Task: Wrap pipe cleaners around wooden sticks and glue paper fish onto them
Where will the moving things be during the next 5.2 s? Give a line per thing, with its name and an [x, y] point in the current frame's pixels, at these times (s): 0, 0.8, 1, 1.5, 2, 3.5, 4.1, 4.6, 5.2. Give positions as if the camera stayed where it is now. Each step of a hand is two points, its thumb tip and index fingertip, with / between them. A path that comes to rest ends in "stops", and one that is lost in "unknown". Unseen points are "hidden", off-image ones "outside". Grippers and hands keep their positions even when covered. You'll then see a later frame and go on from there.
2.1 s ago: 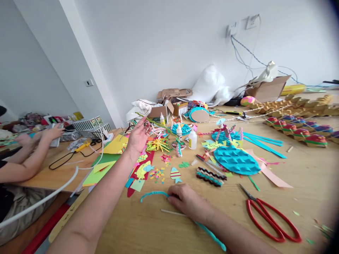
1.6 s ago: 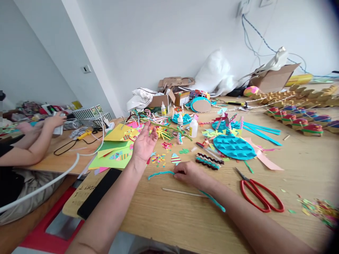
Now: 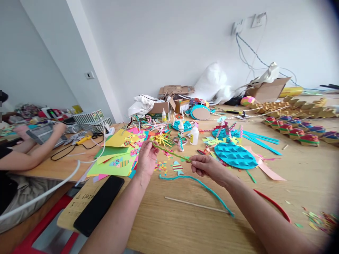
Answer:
green pipe cleaner: [169, 152] [168, 153] [169, 148] [162, 151] [161, 152] [164, 151] [157, 151] stops
left hand: [152, 143]/[151, 142] [146, 140]/[144, 143] [145, 140]/[146, 139] [178, 157]/[182, 158] [173, 152]/[176, 157] [183, 163]/[182, 165] [180, 160]/[178, 162] stops
right hand: [190, 162]/[189, 165] [191, 162]/[195, 166] [193, 159]/[195, 163] [188, 165]/[189, 168] [186, 163]/[187, 166] [183, 167]/[185, 174] [187, 164]/[187, 170] [186, 160]/[188, 168] [187, 162]/[190, 169]

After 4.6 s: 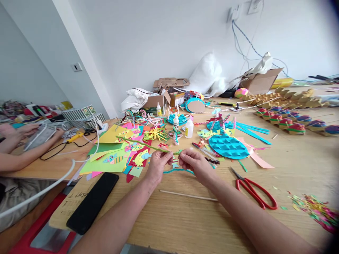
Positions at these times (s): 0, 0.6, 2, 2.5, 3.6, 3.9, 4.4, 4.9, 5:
green pipe cleaner: [148, 145] [149, 144] [157, 142] [161, 143] [165, 147] [169, 151] [170, 152] stops
left hand: [174, 153]/[172, 156] [175, 154]/[173, 157] [168, 149]/[167, 150] [172, 151]/[171, 152] [168, 148]/[166, 149] [171, 150]/[169, 149] [172, 151]/[171, 152] [169, 149]/[168, 149] [169, 149]/[168, 149]
right hand: [180, 154]/[182, 161] [182, 155]/[184, 162] [179, 156]/[183, 163] [178, 160]/[181, 166] [178, 162]/[180, 167] [184, 162]/[187, 166] [177, 160]/[179, 164] [177, 160]/[180, 163] [179, 160]/[182, 164]

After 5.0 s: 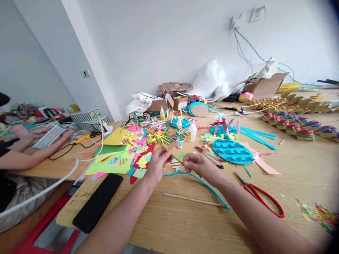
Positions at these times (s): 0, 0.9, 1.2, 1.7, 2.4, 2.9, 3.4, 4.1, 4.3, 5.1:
green pipe cleaner: [174, 157] [176, 159] [177, 160] [178, 160] [180, 160] [178, 159] [178, 161] [180, 160] [180, 159] [183, 158]
left hand: [172, 152]/[171, 152] [177, 155]/[174, 159] [175, 154]/[174, 157] [173, 153]/[173, 154] [173, 153]/[170, 154] [171, 151]/[168, 152] [169, 150]/[166, 150] [172, 151]/[170, 153] [171, 151]/[169, 152] [168, 149]/[166, 150]

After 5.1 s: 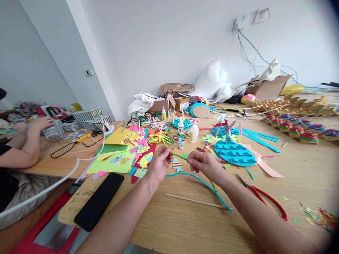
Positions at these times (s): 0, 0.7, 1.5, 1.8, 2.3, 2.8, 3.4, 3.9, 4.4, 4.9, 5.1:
green pipe cleaner: [185, 159] [180, 161] [181, 160] [179, 157] [181, 160] [185, 178] [181, 179] [166, 181] [159, 197] [152, 223] [158, 226]
long wooden stick: [194, 200] [194, 200] [194, 200] [194, 200] [194, 200] [194, 200] [194, 200] [194, 200] [190, 199] [195, 192] [195, 184]
left hand: [171, 149]/[168, 150] [167, 148]/[164, 150] [166, 147]/[164, 147] [166, 145]/[162, 146] [154, 141]/[152, 140] [150, 150]/[149, 151] [139, 148]/[138, 149] [141, 153]/[144, 152] [135, 151]/[134, 149] [157, 166]/[158, 164] [167, 169]/[166, 164]
right hand: [186, 161]/[190, 166] [184, 164]/[185, 168] [184, 161]/[187, 166] [185, 161]/[186, 165] [200, 171]/[206, 177] [209, 195]/[214, 202] [221, 207]/[227, 215] [202, 211]/[208, 217] [199, 204]/[196, 204] [203, 196]/[200, 202] [200, 188]/[192, 187]

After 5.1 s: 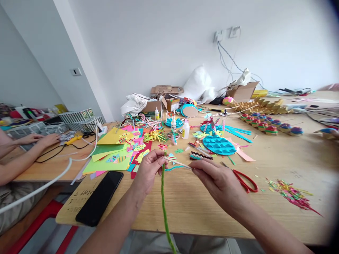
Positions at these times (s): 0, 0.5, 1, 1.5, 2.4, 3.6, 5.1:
green pipe cleaner: [164, 205] [170, 206] [151, 198] [153, 198] [146, 179] [164, 138] [167, 154]
long wooden stick: [191, 168] [193, 166] [194, 167] [197, 170] [213, 168] [209, 140] [210, 154]
left hand: [167, 158]/[166, 154] [171, 160]/[171, 156] [168, 157]/[170, 157] [170, 157]/[171, 157] [178, 159]/[178, 161] [163, 154]/[160, 154] [162, 150]/[161, 153]
right hand: [196, 169]/[189, 169] [191, 164]/[185, 166] [190, 164]/[184, 167] [189, 165]/[187, 170] [181, 160]/[178, 165] [183, 168]/[179, 168] [171, 159]/[173, 169]

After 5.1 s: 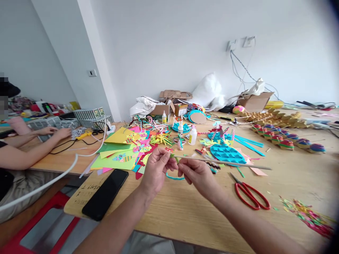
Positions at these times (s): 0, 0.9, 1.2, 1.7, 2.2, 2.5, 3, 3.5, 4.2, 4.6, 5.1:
green pipe cleaner: [175, 158] [178, 163] [180, 165] [181, 162] [186, 173] [183, 158] [184, 158] [182, 158] [177, 159] [184, 168] [180, 164]
long wooden stick: [220, 162] [209, 159] [186, 169] [201, 160] [226, 190] [216, 156] [209, 153] [209, 148] [200, 169] [194, 180] [200, 154]
left hand: [171, 153]/[169, 156] [171, 153]/[169, 156] [175, 167]/[177, 172] [174, 155]/[172, 157] [173, 166]/[172, 169] [172, 156]/[168, 157] [173, 160]/[172, 161] [181, 163]/[185, 162] [172, 160]/[177, 159] [173, 172]/[177, 177] [174, 161]/[174, 168]
right hand: [178, 164]/[180, 174] [177, 167]/[180, 176] [193, 168]/[191, 174] [181, 166]/[184, 177] [196, 174]/[203, 180] [186, 162]/[184, 164] [188, 157]/[185, 158] [184, 158]/[183, 161] [179, 164]/[178, 170] [195, 170]/[193, 177] [185, 175]/[184, 181]

